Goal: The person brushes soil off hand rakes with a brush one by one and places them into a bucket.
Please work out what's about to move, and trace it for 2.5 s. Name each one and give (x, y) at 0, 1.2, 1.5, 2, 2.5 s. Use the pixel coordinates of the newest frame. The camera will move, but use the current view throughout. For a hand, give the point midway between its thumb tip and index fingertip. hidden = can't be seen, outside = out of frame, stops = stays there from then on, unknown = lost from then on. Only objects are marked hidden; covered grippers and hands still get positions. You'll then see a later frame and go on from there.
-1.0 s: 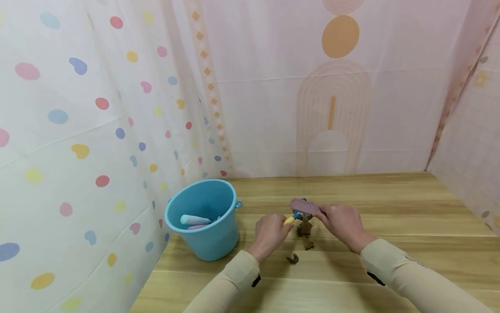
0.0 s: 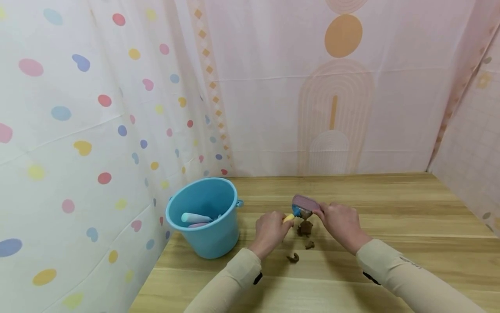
blue hand rake with yellow handle: (295, 213) (289, 200) (292, 205) (300, 216) (300, 219)
pink brush: (311, 205) (337, 201) (330, 192) (314, 200) (312, 212)
left hand: (279, 223) (272, 215) (274, 218) (282, 227) (284, 230)
right hand: (305, 210) (327, 206) (322, 196) (309, 209) (307, 219)

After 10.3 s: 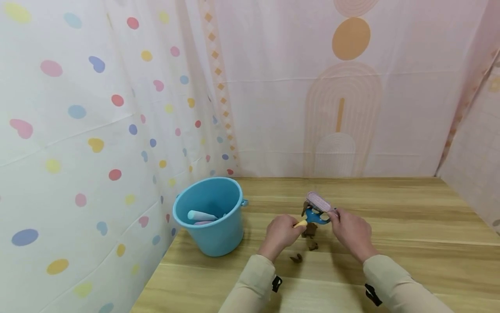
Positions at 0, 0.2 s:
pink brush: (322, 204) (333, 202)

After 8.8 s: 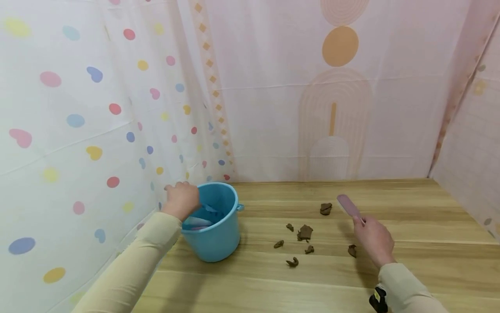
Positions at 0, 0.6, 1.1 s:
left hand: (183, 198) (191, 208) (195, 204)

